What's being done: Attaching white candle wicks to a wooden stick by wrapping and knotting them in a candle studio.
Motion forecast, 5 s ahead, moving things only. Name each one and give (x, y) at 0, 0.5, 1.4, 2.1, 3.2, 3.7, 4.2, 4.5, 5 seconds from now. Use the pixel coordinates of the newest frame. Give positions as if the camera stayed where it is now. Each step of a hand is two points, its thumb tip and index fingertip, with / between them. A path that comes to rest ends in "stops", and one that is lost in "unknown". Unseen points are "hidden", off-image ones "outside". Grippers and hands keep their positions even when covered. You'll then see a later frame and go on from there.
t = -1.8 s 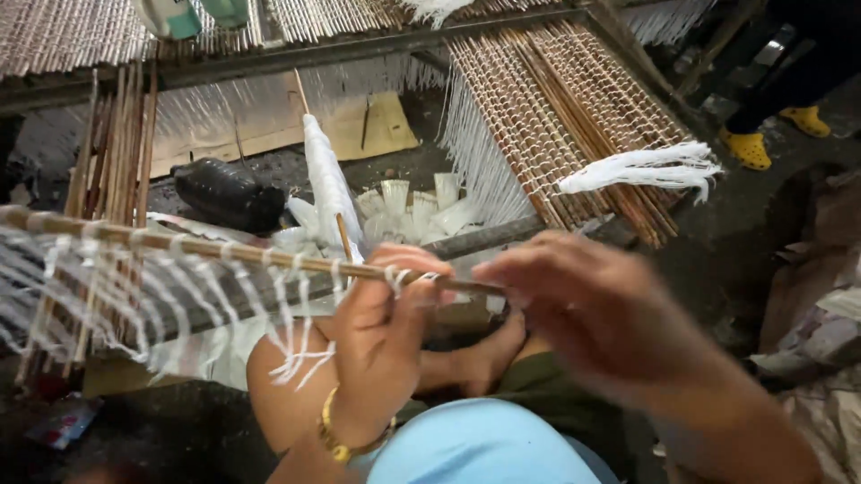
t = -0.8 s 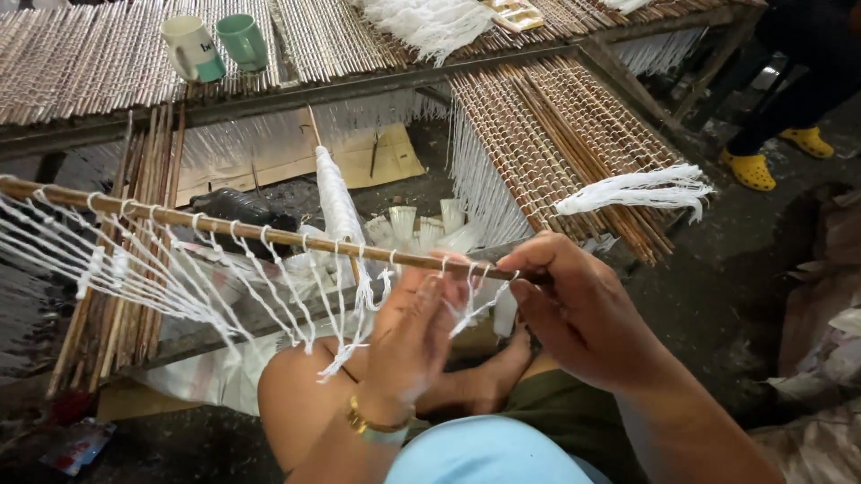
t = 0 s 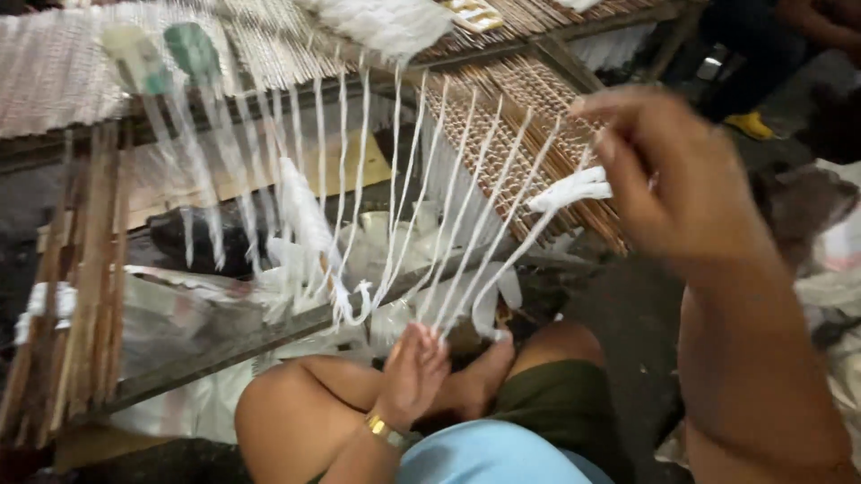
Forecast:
wooden stick with hanging white wicks: (370, 60) (416, 46) (446, 154) (467, 171) stops
bundle of white wicks: (576, 190) (576, 190) (576, 190) (617, 167) (479, 378) (336, 349) (302, 326) (336, 324) (341, 309)
thin brown wooden stick: hidden hidden hidden hidden (561, 159) (530, 244) (503, 317) (499, 312) (510, 320)
left hand: (412, 323)/(425, 349) (412, 349)/(425, 364) (419, 356)/(427, 370) (407, 361)/(416, 373) (459, 362)/(461, 380) (318, 319)/(320, 307) (271, 313)/(274, 304) (296, 310)/(300, 297) (335, 310)/(314, 286)
right hand: (611, 143)/(578, 112) (587, 67)/(574, 66) (494, 240)/(494, 241) (547, 206)/(548, 201) (622, 213)/(616, 201) unknown

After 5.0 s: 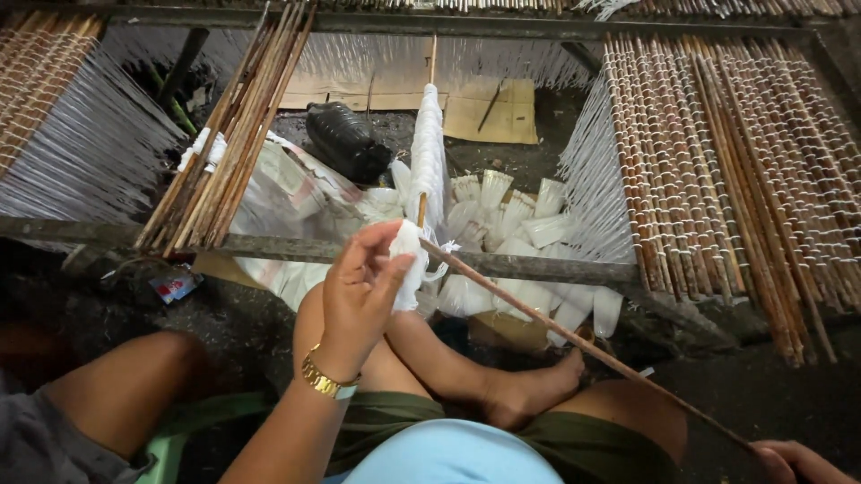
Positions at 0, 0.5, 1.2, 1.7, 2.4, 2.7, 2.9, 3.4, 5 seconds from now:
bundle of white wicks: (408, 262) (532, 352) (815, 208) (782, 223) (782, 223) hidden hidden hidden hidden
thin brown wooden stick: (588, 347) (471, 339) (821, 191) (808, 221) hidden hidden hidden hidden hidden
left hand: (407, 257)/(397, 225) (541, 358)/(552, 354) (399, 363)/(404, 349) (367, 423)/(379, 391) (363, 428)/(374, 400) (391, 414)/(407, 399) (393, 402)/(408, 383) (316, 341)/(316, 317) (67, 201)/(64, 213)
right hand: (761, 448)/(750, 449) (646, 418)/(629, 406) (843, 318)/(846, 273) outside/(562, 472) (576, 477)/(571, 448) (576, 469)/(564, 442) (576, 471)/(566, 441) (513, 231)/(515, 205) (499, 230)/(504, 201)

